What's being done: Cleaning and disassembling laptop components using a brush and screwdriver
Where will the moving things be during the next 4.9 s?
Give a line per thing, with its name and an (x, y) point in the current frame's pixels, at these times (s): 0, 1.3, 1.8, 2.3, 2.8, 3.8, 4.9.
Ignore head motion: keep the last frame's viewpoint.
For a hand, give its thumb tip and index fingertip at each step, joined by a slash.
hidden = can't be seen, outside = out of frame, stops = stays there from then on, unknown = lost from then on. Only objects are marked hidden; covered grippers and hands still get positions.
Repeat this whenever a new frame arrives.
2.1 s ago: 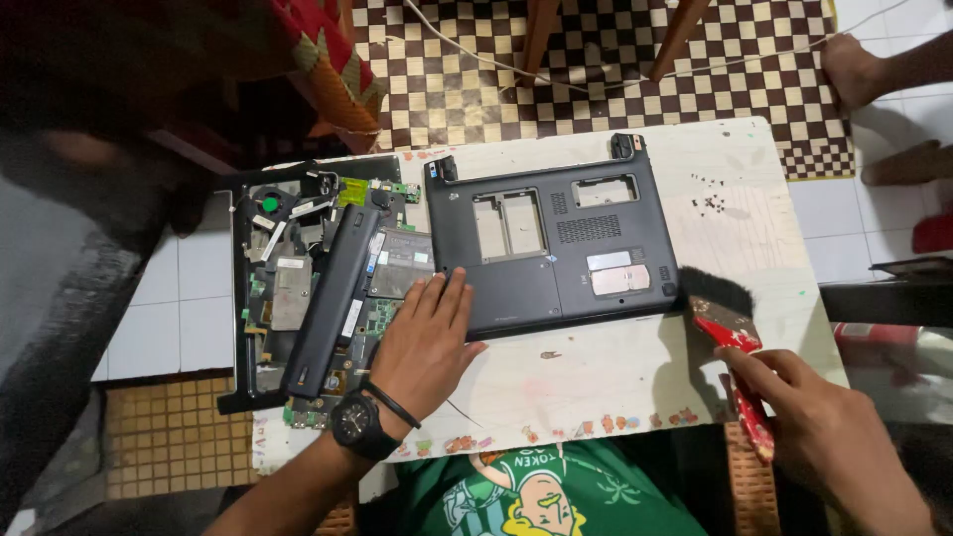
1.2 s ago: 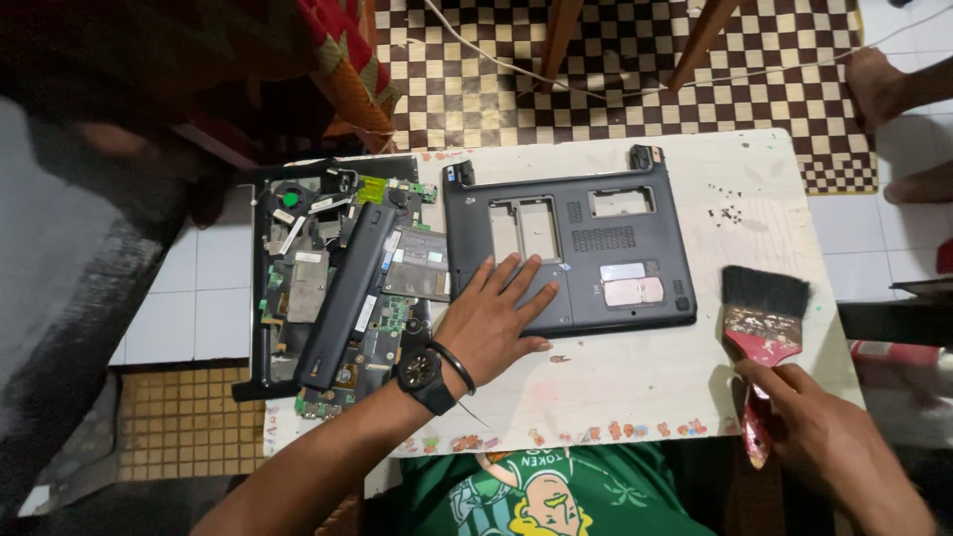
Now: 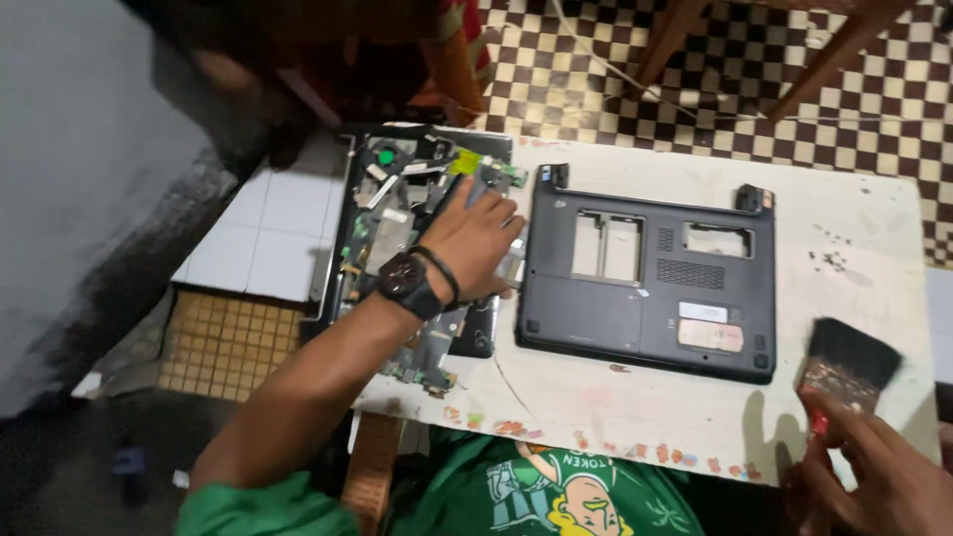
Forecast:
red-handled paintbrush: (837, 399) (831, 374) stops
square black access cover: (511, 265) hidden (468, 223) (471, 214) (478, 206) (483, 209) (490, 213)
left hand: (510, 299)/(516, 226) (507, 262)/(508, 240) (520, 284)/(515, 248) (517, 278)/(504, 245) (506, 274)/(499, 241) (500, 275)/(500, 249) (494, 272)/(499, 261)
right hand: (810, 449)/(805, 388) (699, 428)/(682, 368) (653, 401)/(633, 333) (661, 385)/(640, 328) (675, 397)/(645, 331) (655, 376)/(657, 334) (686, 357)/(734, 312)

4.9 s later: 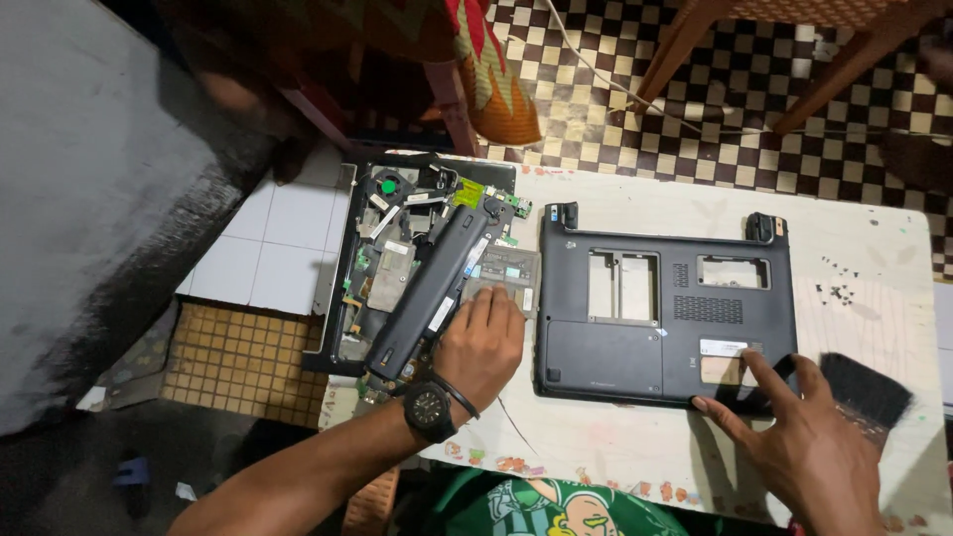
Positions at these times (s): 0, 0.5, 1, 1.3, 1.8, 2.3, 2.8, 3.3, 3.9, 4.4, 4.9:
square black access cover: (503, 278) (504, 278) (517, 284) (551, 286) (614, 332) (628, 348) (632, 310) (610, 304) (609, 293) stops
small red and black screwdriver: (765, 390) (769, 389) (771, 389) (761, 385) (740, 389) (714, 393) (725, 344) (686, 352) (678, 347) hidden hidden
left hand: (504, 311)/(509, 300) (503, 310)/(508, 304) (518, 309)/(525, 307) (541, 303)/(544, 299) (585, 322)/(581, 312) (594, 353)/(586, 331) (591, 330)/(575, 294) (595, 341)/(577, 295) (596, 330)/(581, 291) (598, 334)/(588, 299) (576, 337)/(586, 300)
right hand: (700, 401)/(749, 353) (712, 403)/(761, 359) (716, 400)/(761, 359) (705, 410)/(746, 363) (732, 386)/(749, 358) (669, 372)/(676, 325) (672, 326)/(675, 300) (651, 343)/(647, 297) (654, 332)/(647, 290) (648, 343)/(641, 297) (646, 343)/(639, 296)

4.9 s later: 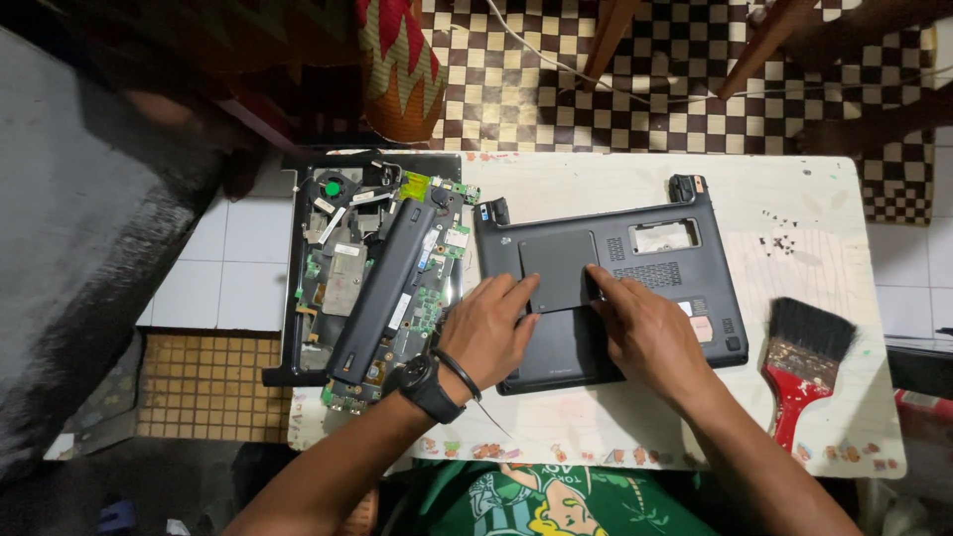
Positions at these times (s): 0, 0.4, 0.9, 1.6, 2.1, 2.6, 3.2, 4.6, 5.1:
small red and black screwdriver: hidden hidden hidden hidden hidden hidden (686, 272) (621, 280) (624, 273)
left hand: (532, 317)/(537, 279) (536, 307)/(537, 278) (536, 311)/(537, 283) (536, 313)/(536, 288) (540, 310)/(540, 287) (537, 310)/(536, 287) (541, 300)/(531, 271) (545, 298)/(554, 269) (547, 297)/(553, 269)
right hand: (600, 314)/(588, 268) (606, 307)/(589, 270) (612, 328)/(592, 275) (604, 326)/(588, 279) (616, 329)/(594, 284) (616, 328)/(592, 284) (669, 277)/(681, 239) (626, 277)/(609, 251) (630, 272)/(608, 244)

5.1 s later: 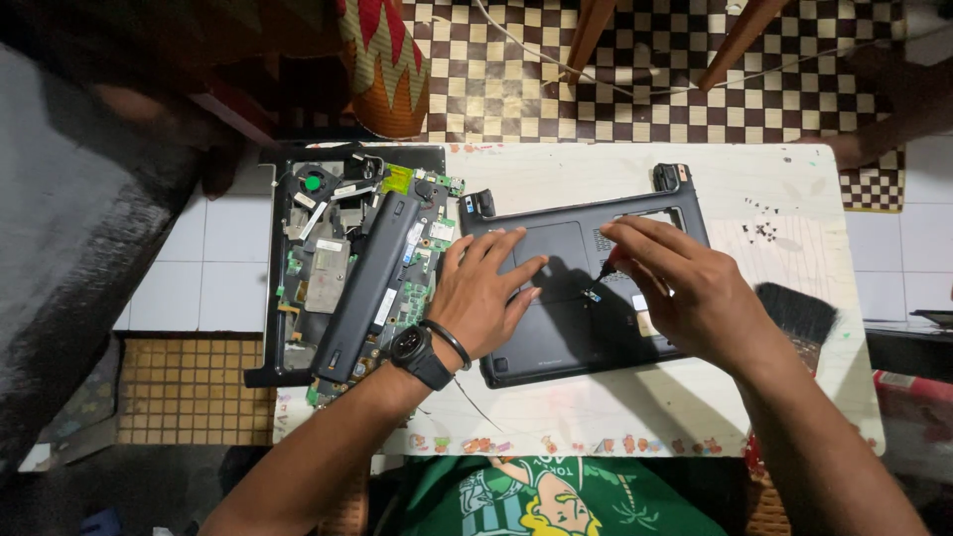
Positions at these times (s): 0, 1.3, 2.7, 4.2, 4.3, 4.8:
small red and black screwdriver: (614, 264) (610, 279) (608, 280) (588, 286) (578, 286) (559, 287)
left hand: (536, 290)/(542, 262) (533, 290)/(543, 262) (530, 308)/(543, 262) (520, 310)/(540, 263) stops
right hand: (619, 262)/(597, 234) (602, 292)/(605, 284) (614, 292)/(600, 274) (578, 287)/(616, 299) (570, 289)/(597, 297) (551, 294)/(576, 299)

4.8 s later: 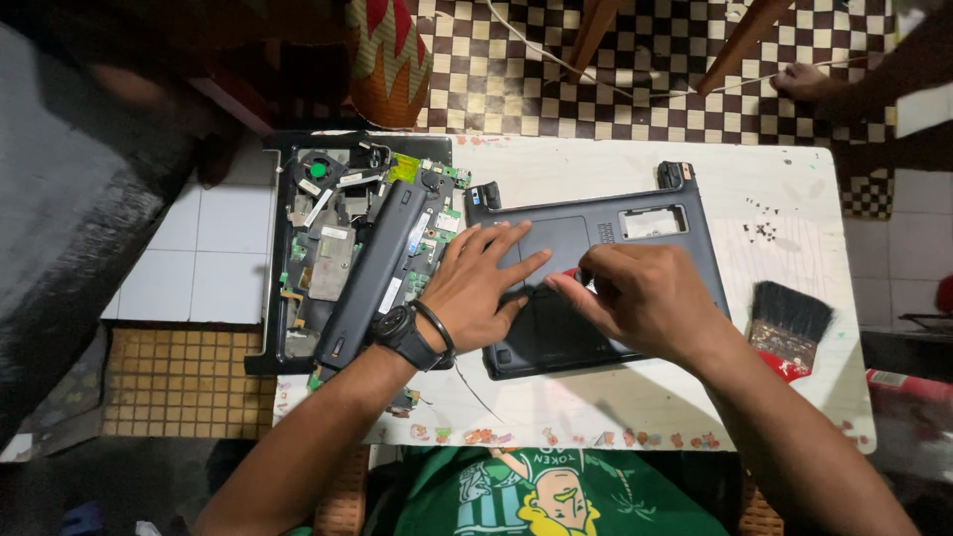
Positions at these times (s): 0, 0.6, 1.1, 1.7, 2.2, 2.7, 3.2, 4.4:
small red and black screwdriver: (569, 277) (569, 279) (570, 278) (572, 285) (565, 281) (550, 271) (547, 268) (540, 269)
left hand: (523, 301)/(547, 257) (523, 301)/(547, 256) (523, 301)/(549, 255) (523, 301)/(547, 256) (522, 301)/(547, 257) (543, 292)/(548, 273) (562, 285)/(561, 271) (549, 295)/(567, 228)
right hand: (561, 283)/(586, 289) (563, 285)/(587, 286) (564, 284)/(591, 288) (567, 295)/(592, 297) (579, 289)/(563, 282) (546, 277)/(561, 269) (536, 290)/(566, 268) (543, 293)/(547, 282)

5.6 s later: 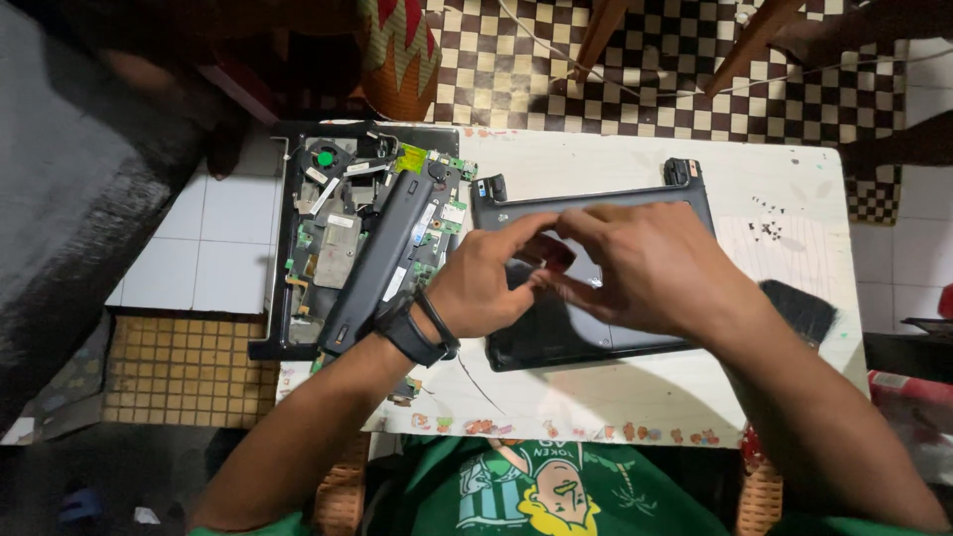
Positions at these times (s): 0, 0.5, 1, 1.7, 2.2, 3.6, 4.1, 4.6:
small red and black screwdriver: (551, 255) (548, 256) (545, 264) (544, 272) (544, 275) (629, 266) stops
left hand: (549, 276)/(571, 224) (564, 281)/(574, 224) (555, 278)/(555, 260) (527, 304)/(542, 261) (530, 314)/(542, 263) stops
right hand: (552, 286)/(568, 246) (555, 288)/(555, 262) (558, 286)/(561, 270) (556, 271)/(564, 271) (557, 277)/(561, 271) (644, 269)/(636, 254) (637, 279)/(618, 257) (610, 259)/(678, 283)

